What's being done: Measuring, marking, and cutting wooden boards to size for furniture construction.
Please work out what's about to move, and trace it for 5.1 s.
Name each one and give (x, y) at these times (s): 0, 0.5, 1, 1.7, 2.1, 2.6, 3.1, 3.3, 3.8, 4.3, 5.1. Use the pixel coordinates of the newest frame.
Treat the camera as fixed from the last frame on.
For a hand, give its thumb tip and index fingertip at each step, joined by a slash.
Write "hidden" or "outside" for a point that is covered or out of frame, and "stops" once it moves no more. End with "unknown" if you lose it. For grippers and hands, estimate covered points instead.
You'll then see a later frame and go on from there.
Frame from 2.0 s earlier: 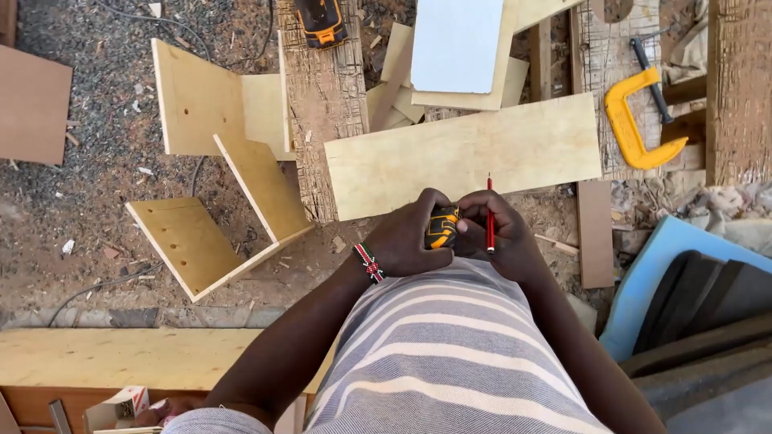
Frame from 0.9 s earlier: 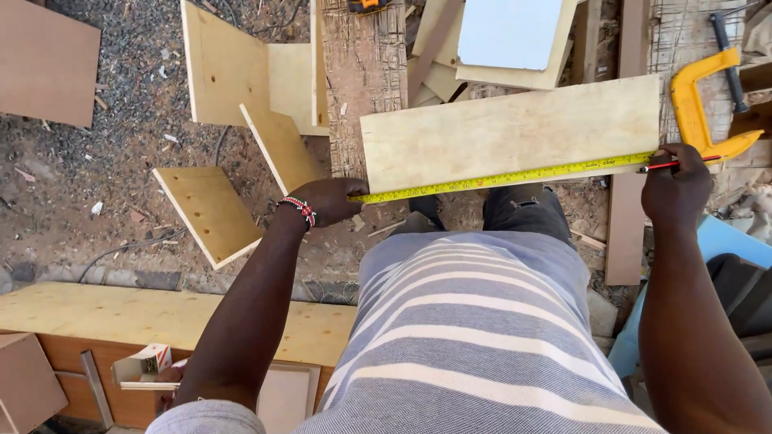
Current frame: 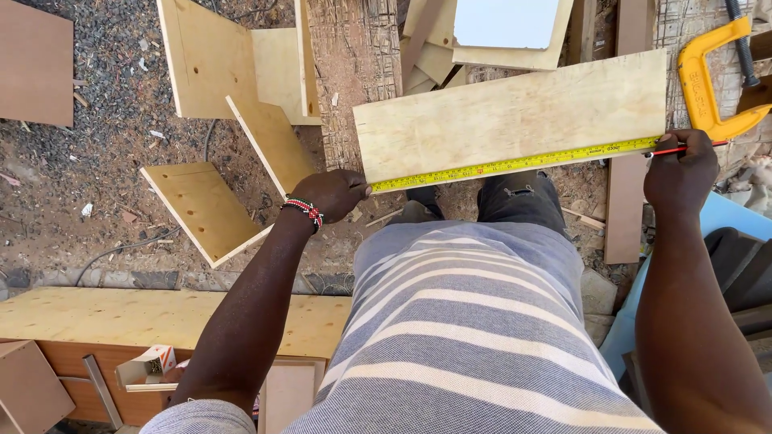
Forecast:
black and orange tape measure: (352, 190) (354, 188) (356, 188) (356, 189) (356, 189) (356, 189) (356, 189) (357, 189) (357, 189) (357, 189) (351, 165)
red pencil: (683, 148) outside (585, 160) (492, 179) (493, 180) (495, 179) (493, 179) (494, 179) (491, 177) (492, 177) (499, 149)
left hand: (369, 187)/(368, 190) (369, 185)/(370, 187) (371, 181)/(372, 192) (370, 182)/(367, 193) (369, 183)/(367, 195) (370, 181)/(369, 191) (371, 181)/(368, 194) (369, 180)/(368, 193) (371, 181)/(369, 191) (369, 182)/(368, 192) (365, 160)/(364, 178)
right hand: (671, 134)/(667, 136) outside/(764, 116) (529, 160)/(538, 149) (456, 175)/(456, 170) (455, 175)/(457, 172) (457, 175)/(460, 171) (456, 174)/(457, 171) (455, 177)/(458, 174) (456, 172)/(457, 169) (456, 174)/(458, 172) (463, 149)/(463, 144)

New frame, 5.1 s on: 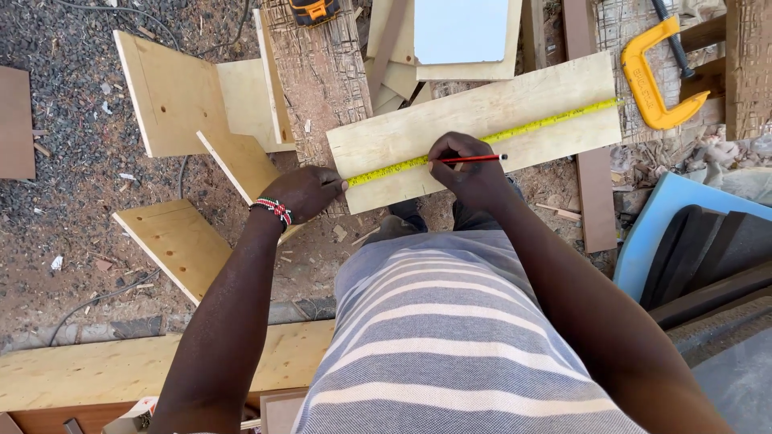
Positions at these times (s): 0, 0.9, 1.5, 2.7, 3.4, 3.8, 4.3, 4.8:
black and orange tape measure: (328, 188) (309, 148) (314, 138) (314, 137) (315, 137) (288, 180) (284, 101) (316, 69)
red pencil: (468, 158) (458, 98) (446, 107) (449, 109) (448, 116) (539, 207) (573, 240) (524, 214)
left hand: (341, 182)/(342, 199) (322, 143)/(326, 157) (327, 134)/(323, 147) (326, 133)/(329, 148) (330, 135)/(329, 143) (313, 200)/(303, 169) (306, 107)/(295, 90) (343, 83)/(332, 53)
right hand: (434, 162)/(433, 157) (421, 112)/(419, 105) (418, 116)/(414, 116) (417, 117)/(414, 115) (415, 119)/(413, 115) (500, 205)/(498, 200) (535, 223)/(528, 218) (497, 197)/(483, 201)

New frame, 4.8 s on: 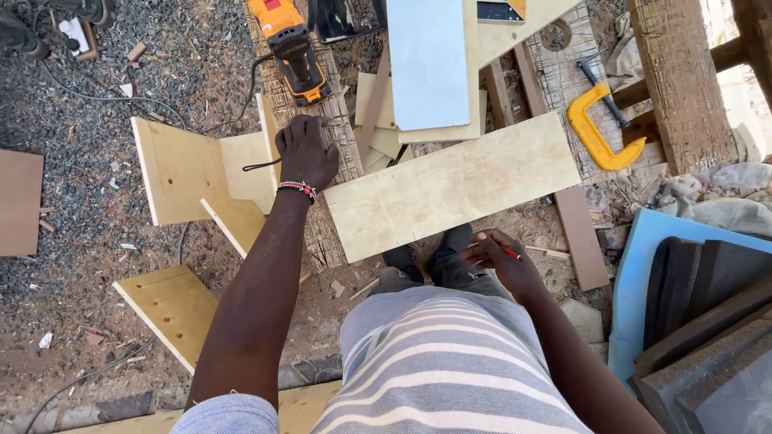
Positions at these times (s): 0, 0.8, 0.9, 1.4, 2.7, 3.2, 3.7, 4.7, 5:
black and orange tape measure: (311, 139) (308, 151) stops
red pencil: (505, 250) (506, 236) (513, 232) (530, 214) (685, 126) outside outside outside outside
yellow C-clamp: (589, 134) (589, 134) (589, 134) (589, 134) (644, 108) (738, 203) (757, 241) outside outside
white laminated board: (428, 48) (428, 48) (428, 48) (428, 48) (450, 1) outside (730, 25) (719, 36) (672, 71)
wide plywood board: (469, 72) (469, 72) (469, 72) (469, 72) (480, 6) outside (711, 53) (694, 68) (661, 77)
left hand: (334, 148)/(325, 125) (341, 169)/(316, 143) (381, 191)/(363, 167) (380, 208)/(359, 181) (436, 79)/(387, 97) (513, 58)/(480, 57) (664, 108)/(640, 102) (658, 83)/(609, 76) (596, 112)/(586, 83)
right hand: (479, 235)/(468, 241) (480, 230)/(470, 236) (490, 221)/(480, 226) (515, 201)/(506, 210) (658, 124)/(660, 122) (742, 213)/(749, 210) (757, 251)/(762, 251) outside outside

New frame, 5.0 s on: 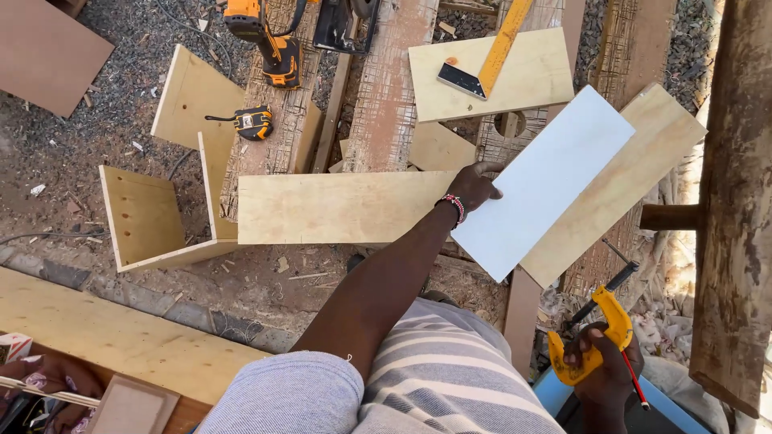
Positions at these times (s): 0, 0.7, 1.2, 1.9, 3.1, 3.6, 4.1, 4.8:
red pencil: (632, 377) (595, 359) (488, 301) (350, 308) (327, 278) (291, 256) (306, 248) (294, 247)
yellow C-clamp: (603, 340) (560, 327) (456, 254) (342, 256) (306, 244) (271, 226) (290, 216) (279, 214)
white laminated board: (543, 182) (434, 197) (415, 193) (359, 188) (328, 179) (342, 183) (328, 178) (322, 175)
left hand: (497, 195)/(505, 169) (375, 170)/(400, 164) (351, 243)/(339, 163) (309, 241)/(310, 170) (288, 240)/(283, 158) (290, 236)/(296, 167) (279, 243)/(273, 166) (283, 239)/(272, 163)
right hand: (595, 332)/(597, 334) (552, 330)/(552, 320) (462, 271)/(452, 269) (342, 267)/(345, 266) (302, 247)/(307, 254) (264, 224)/(273, 231) (284, 220)/(293, 227) (275, 217)/(283, 224)

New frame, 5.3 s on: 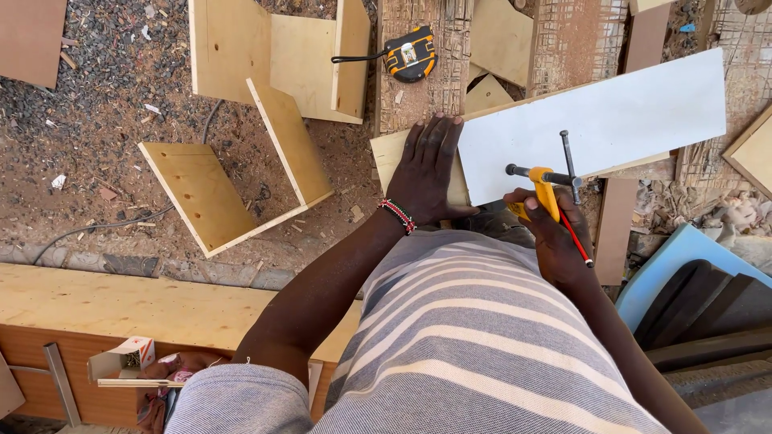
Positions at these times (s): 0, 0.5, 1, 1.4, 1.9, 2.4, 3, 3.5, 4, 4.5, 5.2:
yellow C-clamp: (544, 194) (545, 194) (545, 193) (544, 192) (545, 192) (545, 192) (545, 192) (544, 193) (543, 193) (541, 191) (565, 198)
left hand: (486, 212)/(459, 121) (481, 214)/(448, 115) (481, 214)/(453, 120) (483, 211)/(455, 119) (482, 211)/(455, 119) (484, 211)/(454, 120) (483, 210)/(454, 120) (483, 209)/(455, 119) (481, 210)/(455, 119) (483, 218)/(455, 117) (612, 200)/(598, 171)

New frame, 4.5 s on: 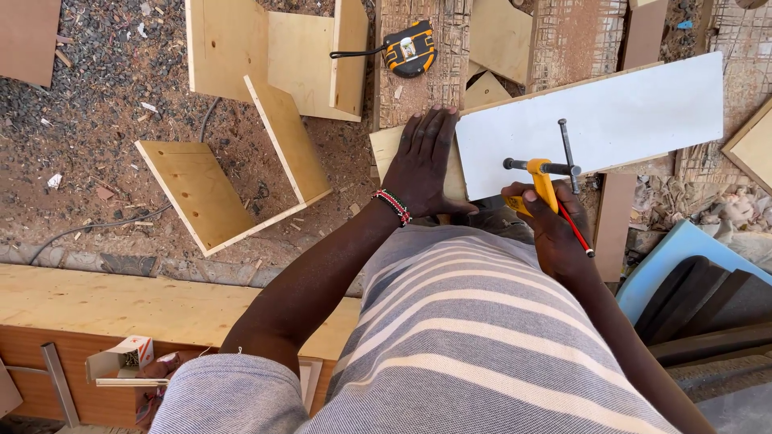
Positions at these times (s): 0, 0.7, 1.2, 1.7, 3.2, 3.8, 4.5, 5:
black and orange tape measure: (409, 51) (409, 51) (409, 51) (409, 51) (410, 49) outside outside outside
red pencil: (573, 227) (568, 231) (576, 223) (578, 238) (656, 251) (677, 330) (704, 258) (726, 62)
yellow C-clamp: (542, 186) (566, 193) (553, 190) hidden (543, 186) stops
left hand: (482, 214)/(455, 112) (613, 194)/(599, 164) (584, 149)/(544, 141) (595, 214)/(576, 205) (440, 77)/(428, 31) (615, 18)/outside outside outside
right hand: (524, 189)/(527, 195) (528, 201)/(533, 188) (532, 192)/(521, 188) (528, 203)/(525, 191) (622, 219)/(585, 214) (662, 281)/(612, 278) (692, 220)/(658, 233) (671, 137)/(653, 171)

